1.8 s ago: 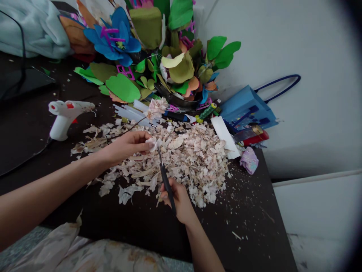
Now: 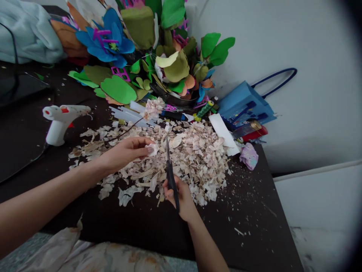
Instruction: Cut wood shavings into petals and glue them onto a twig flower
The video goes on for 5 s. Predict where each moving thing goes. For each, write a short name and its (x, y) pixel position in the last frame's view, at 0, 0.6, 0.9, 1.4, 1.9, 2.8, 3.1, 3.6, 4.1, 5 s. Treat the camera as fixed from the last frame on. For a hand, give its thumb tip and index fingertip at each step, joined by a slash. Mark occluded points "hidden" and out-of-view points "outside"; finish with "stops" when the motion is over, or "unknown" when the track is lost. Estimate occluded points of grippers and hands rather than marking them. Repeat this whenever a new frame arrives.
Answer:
black-handled scissors: (170, 168) (177, 165) (184, 165) (190, 165) (192, 165) (192, 167) (191, 166) (185, 166) (172, 171) (165, 172)
small pale wood shaving petal: (152, 150) (160, 162) (164, 170) (166, 180) (168, 181) (166, 184) (168, 181) (164, 173) (157, 154) (151, 145)
left hand: (156, 149)/(155, 150) (162, 162)/(159, 162) (166, 171)/(161, 172) (169, 180)/(162, 180) (171, 181)/(163, 184) (167, 187)/(158, 185) (169, 184)/(162, 182) (168, 175)/(161, 173) (160, 157)/(154, 157) (155, 149)/(151, 150)
right hand: (166, 189)/(164, 189) (171, 184)/(169, 186) (172, 183)/(171, 184) (171, 185)/(173, 180) (173, 184)/(174, 178) (171, 186)/(174, 180) (171, 184)/(174, 179) (169, 186)/(170, 184) (161, 192)/(168, 187) (159, 191)/(169, 189)

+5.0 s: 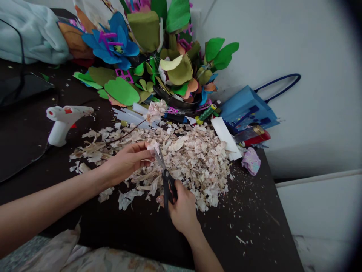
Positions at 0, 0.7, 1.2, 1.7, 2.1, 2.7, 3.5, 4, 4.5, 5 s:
right hand: (160, 196)/(170, 194) (160, 195)/(170, 195) (162, 195)/(169, 195) (163, 194)/(170, 195) (164, 192)/(171, 194) (162, 196)/(169, 199) (160, 202)/(166, 201) (161, 199)/(167, 203) (162, 198)/(167, 202) (162, 202)/(168, 200)

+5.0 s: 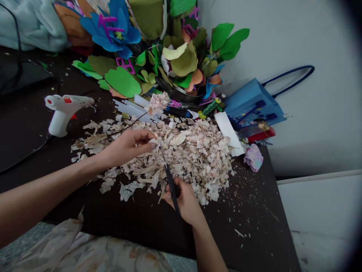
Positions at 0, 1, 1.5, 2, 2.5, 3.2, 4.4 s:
black-handled scissors: (169, 172) (169, 173) (167, 176) (168, 179) (169, 179) (178, 172) (170, 173)
small pale wood shaving petal: (156, 143) (153, 142) (152, 146) (151, 149) (149, 151) hidden (156, 147)
left hand: (157, 146)/(155, 147) (156, 146)/(152, 149) (154, 149)/(150, 153) (151, 154)/(146, 158) (151, 156)/(144, 160) unknown
right hand: (163, 195)/(169, 193) (165, 196)/(171, 198) (164, 200)/(167, 200) (167, 203)/(170, 203) (167, 202)/(176, 201) (173, 191)/(177, 192) (168, 197)/(170, 198)

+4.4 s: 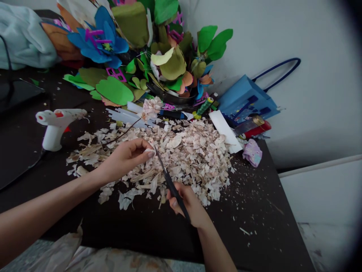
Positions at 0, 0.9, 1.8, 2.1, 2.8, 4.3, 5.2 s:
black-handled scissors: (167, 177) (166, 177) (171, 173) (171, 172) (185, 165) (189, 167) (188, 167)
small pale wood shaving petal: (150, 153) (149, 152) (151, 150) (151, 150) (162, 173) (166, 187) (165, 185)
left hand: (154, 154)/(151, 155) (154, 153)/(151, 154) (154, 152)/(150, 151) (154, 151)/(152, 149) (163, 173)/(159, 173) (169, 187)/(160, 187) (168, 187)/(163, 185)
right hand: (166, 202)/(169, 203) (164, 199)/(171, 201) (168, 194)/(168, 195) (167, 196)/(168, 196) (169, 189)/(174, 183) (169, 187)/(174, 183) (169, 186)/(173, 182)

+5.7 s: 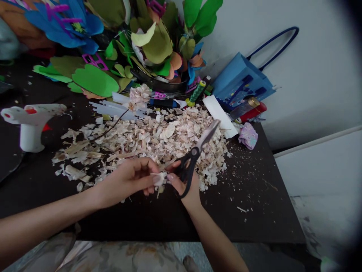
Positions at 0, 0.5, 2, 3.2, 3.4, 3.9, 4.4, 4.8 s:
black-handled scissors: (194, 155) (192, 151) (183, 156) (181, 161) (180, 161) (187, 152) stops
right hand: (167, 173)/(173, 168) (168, 172)/(173, 166) (164, 176)/(169, 171) (163, 176)/(167, 171) (163, 176)/(167, 170) (170, 168)/(170, 170) stops

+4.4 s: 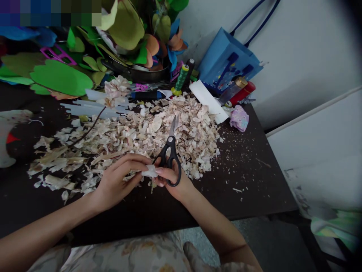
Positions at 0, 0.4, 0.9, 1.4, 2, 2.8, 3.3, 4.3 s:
black-handled scissors: (171, 144) (174, 144) (173, 144) (175, 143) (179, 143) (178, 144) (174, 145) (174, 144)
left hand: (141, 171)/(148, 170) (147, 168)/(149, 172) (146, 170)/(144, 175) (146, 172)/(145, 173) (141, 170)/(149, 176) (147, 170)/(147, 169) (148, 171)/(148, 171) (149, 168)/(147, 174)

